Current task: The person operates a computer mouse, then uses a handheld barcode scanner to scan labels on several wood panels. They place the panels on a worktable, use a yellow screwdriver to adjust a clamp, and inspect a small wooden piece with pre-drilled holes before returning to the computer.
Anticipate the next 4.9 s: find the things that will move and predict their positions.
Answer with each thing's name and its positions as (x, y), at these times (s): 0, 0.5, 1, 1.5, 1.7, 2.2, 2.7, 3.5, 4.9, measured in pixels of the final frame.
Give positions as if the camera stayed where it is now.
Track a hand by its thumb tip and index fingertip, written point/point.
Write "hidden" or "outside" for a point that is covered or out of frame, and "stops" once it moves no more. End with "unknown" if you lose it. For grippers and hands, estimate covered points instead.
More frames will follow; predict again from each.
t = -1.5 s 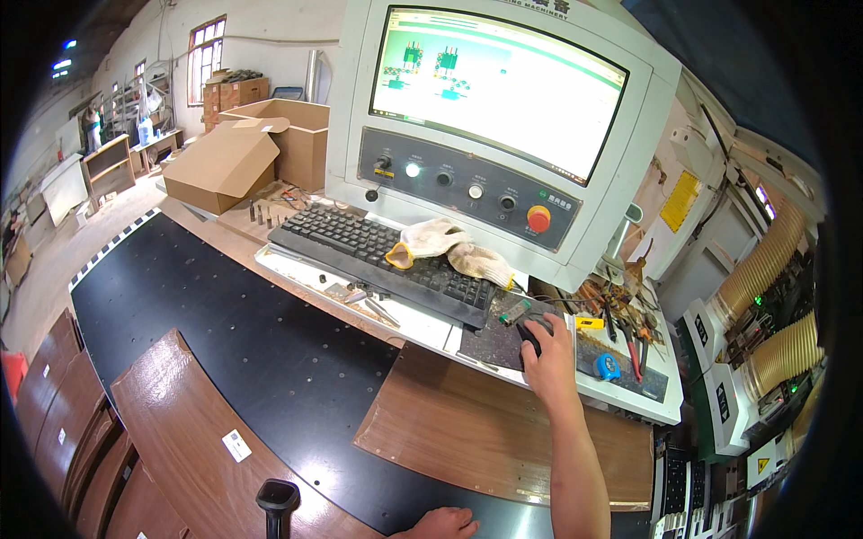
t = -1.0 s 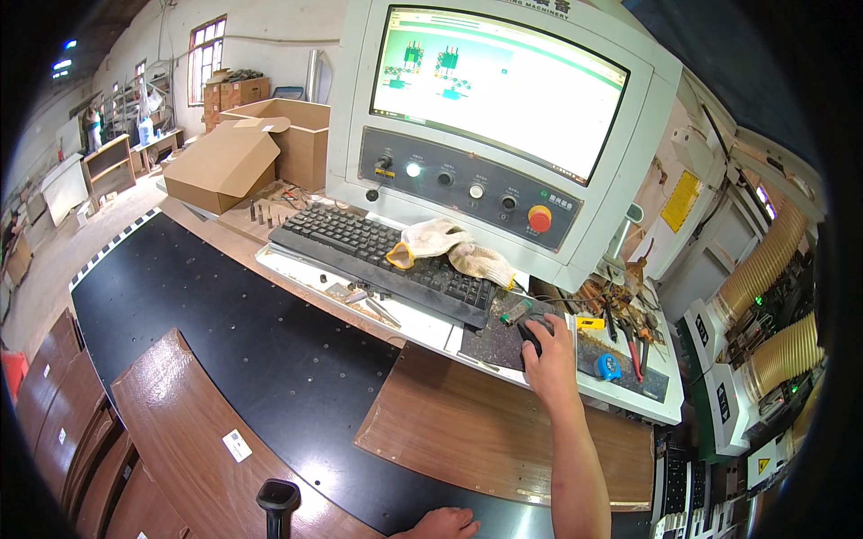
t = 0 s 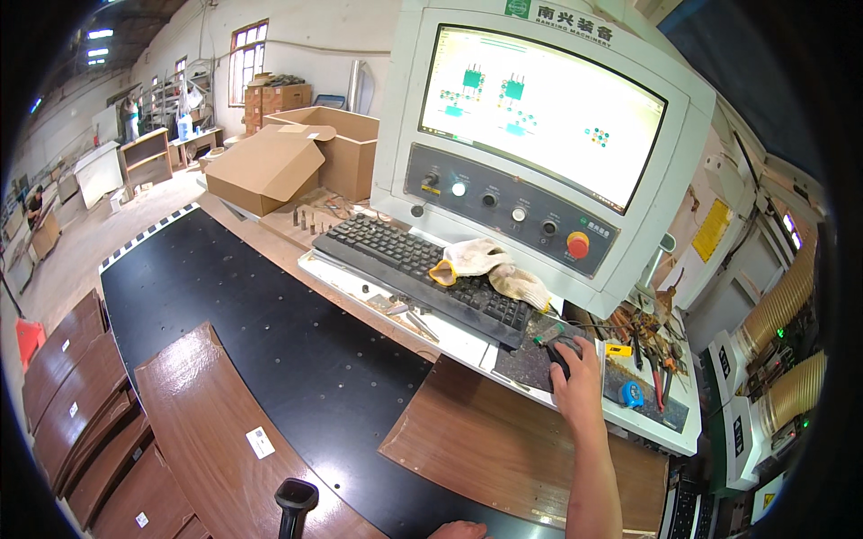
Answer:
black handheld barcode scanner: (294, 508) (294, 508) (296, 502) (240, 528) (200, 533) (208, 531) outside outside outside
brown wood panel with a light groove: (519, 461) (519, 461) (519, 461) (519, 461) (519, 461) (519, 461) (519, 461) (519, 461) (526, 501)
long brown wood panel with white label: (227, 455) (227, 455) (227, 455) (227, 455) (227, 455) (227, 455) (227, 455) (227, 455) (316, 499)
left hand: outside (374, 511)/(358, 502) (312, 496)/(275, 475) (248, 536)/(234, 527) outside/(206, 535) (218, 538)/(213, 536) outside outside outside
right hand: (557, 368)/(561, 348) (557, 383)/(580, 356) (538, 458)/(550, 440) (547, 356)/(553, 333) (550, 356)/(555, 334) (552, 355)/(556, 335) (552, 354)/(555, 334) (549, 353)/(554, 333) (507, 535)/(529, 508)

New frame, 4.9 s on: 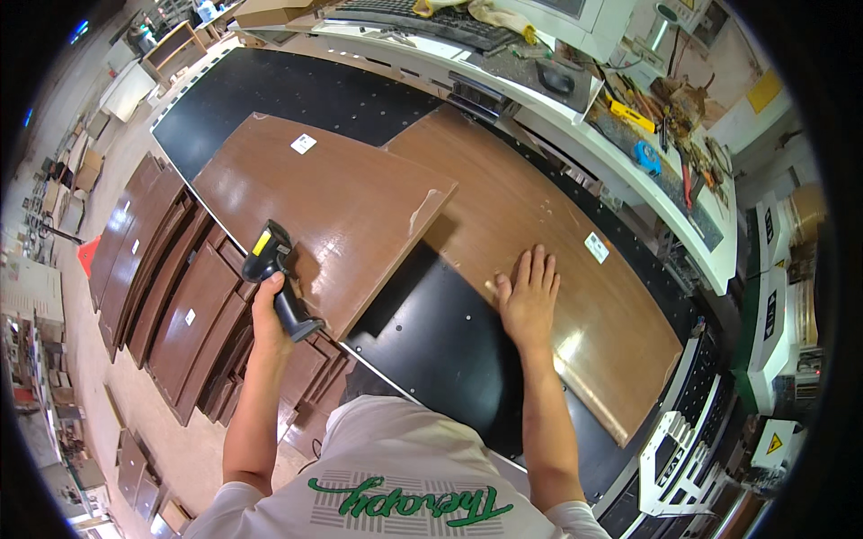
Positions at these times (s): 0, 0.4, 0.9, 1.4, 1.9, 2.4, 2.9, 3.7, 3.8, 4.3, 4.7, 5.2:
black handheld barcode scanner: (276, 276) (339, 260) (446, 321) (423, 274) (387, 264) (381, 259) (374, 252) (332, 336) (334, 342) (347, 348) (265, 437) outside
brown wood panel with a light groove: (537, 265) (498, 354) (454, 329) (454, 329) (454, 329) (454, 329) (454, 329) (455, 321) (458, 322) (440, 352) (338, 393) outside
long brown wood panel with white label: (317, 209) (351, 199) (445, 245) (518, 230) (599, 253) (610, 268) (631, 290) (633, 279) (632, 283) (632, 283) hidden hidden
left hand: (277, 270)/(290, 279) (346, 257)/(355, 265) (456, 325)/(460, 339) (433, 286)/(425, 288) (396, 273)/(392, 282) (388, 264)/(386, 277) (382, 262)/(379, 274) (338, 352)/(346, 348) (343, 358)/(346, 356) (357, 357)/(360, 356) (278, 452)/(279, 438) outside
right hand: (502, 282)/(530, 257) (424, 353)/(436, 327) (573, 336)/(574, 328) (618, 348)/(615, 341) (685, 356)/(683, 364) (572, 294)/(604, 265) (605, 323)/(635, 294) (621, 338)/(638, 325) (611, 389)/(623, 384) (546, 495)/(547, 495) (491, 503)/(505, 488) (284, 517)/(287, 494)

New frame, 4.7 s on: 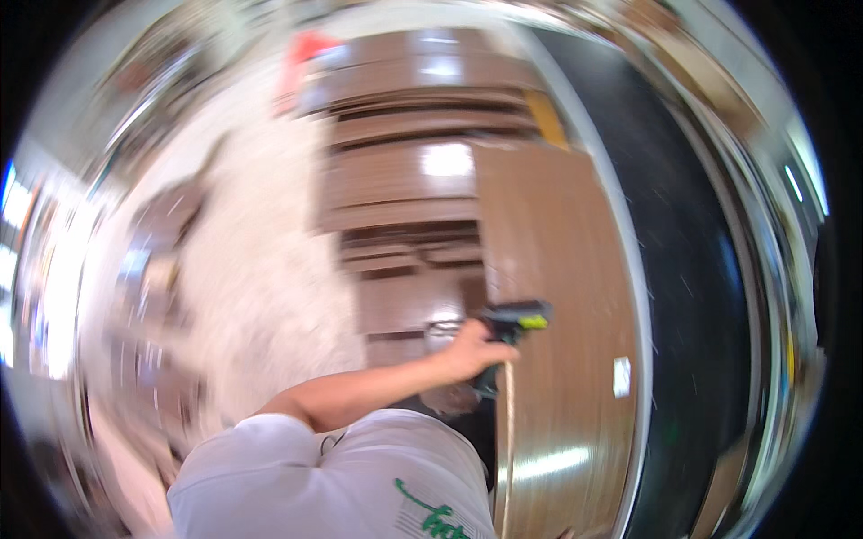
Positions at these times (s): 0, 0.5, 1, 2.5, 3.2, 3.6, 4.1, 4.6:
black handheld barcode scanner: (504, 333) (219, 434) (152, 445) (188, 420) (182, 424) (183, 412) (177, 442) (196, 340)
brown wood panel with a light groove: (560, 350) (234, 402) (153, 399) (157, 371) stops
left hand: (514, 358)/(515, 345) (219, 432)/(231, 433) (151, 440)/(157, 439) (186, 414)/(192, 418) (181, 419)/(186, 422) (181, 417)/(188, 422) (179, 449)/(182, 450) (198, 353)/(199, 350)
right hand: (572, 528)/(576, 524) (407, 425)/(434, 402) (203, 325)/(217, 317) (198, 365)/(206, 363) (188, 367)/(197, 364) (180, 365)/(187, 356) (215, 392)/(221, 395) (305, 391)/(310, 391)

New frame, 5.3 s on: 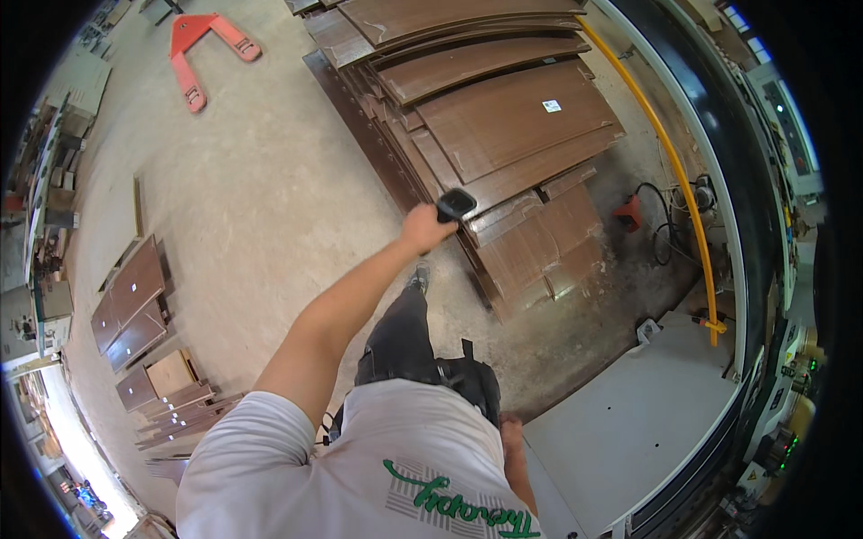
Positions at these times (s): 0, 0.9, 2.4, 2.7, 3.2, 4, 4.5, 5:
black handheld barcode scanner: (449, 213) (448, 147) (707, 264) (722, 276) (744, 230) (745, 215) (720, 246) (692, 149)
short brown wood panel with white label: (519, 119) (522, 132) (718, 285) (731, 265) (726, 255) (724, 253) (746, 207) (718, 130)
yellow air blow gun: hidden hidden (719, 326) (719, 326) (719, 326) (719, 326) (719, 326) (700, 364)
left hand: (456, 226)/(437, 221) (445, 155)/(432, 148) (713, 266)/(703, 274) (725, 280)/(718, 286) (744, 239)/(739, 231) (746, 224)/(740, 216) (724, 249)/(716, 250) (698, 151)/(690, 155)
right hand: (500, 418)/(497, 415) (514, 225)/(507, 242) (712, 358)/(700, 370) (722, 353)/(714, 348) (729, 345)/(724, 342) (729, 344)/(723, 342) (707, 304)/(699, 304) (704, 364)/(699, 359)

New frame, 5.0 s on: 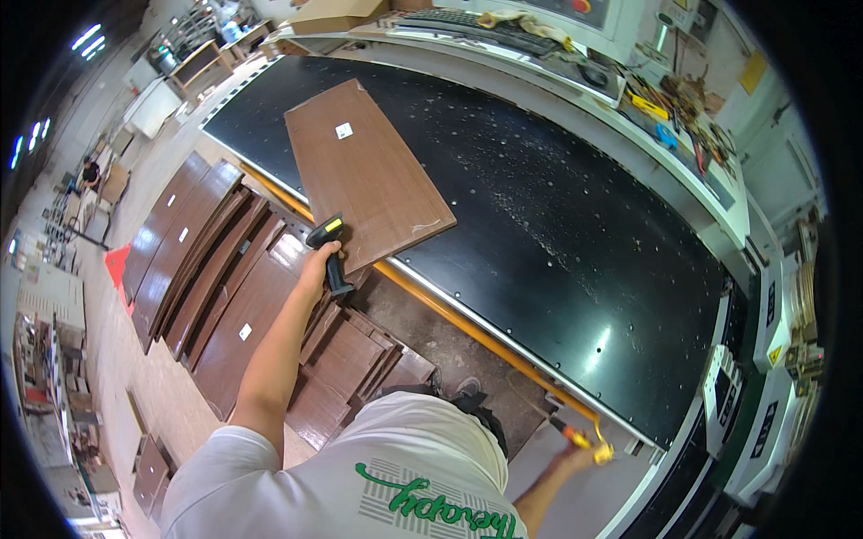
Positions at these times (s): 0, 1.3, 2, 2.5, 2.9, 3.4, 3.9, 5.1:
black handheld barcode scanner: (329, 251) (411, 265) (405, 268) (379, 260) (377, 256) (399, 189) (498, 183) (510, 191)
short brown wood panel with white label: (364, 172) (385, 174) (391, 179) (390, 181) (388, 182) (393, 183) (378, 179) (378, 179)
yellow air blow gun: (588, 446) (520, 363) (527, 392) (606, 425) (617, 445) outside (650, 454) (609, 306)
left hand: (338, 243)/(341, 255) (421, 259)/(425, 266) (412, 260)/(416, 270) (389, 252)/(390, 262) (385, 248)/(385, 260) (407, 183)/(407, 188) (508, 182)/(504, 186) (519, 196)/(520, 199)
right hand: (601, 439)/(594, 433) (522, 374)/(517, 390) (520, 398)/(517, 387) (592, 419)/(589, 422) (604, 435)/(599, 439) outside (648, 446)/(642, 451) (608, 328)/(583, 339)

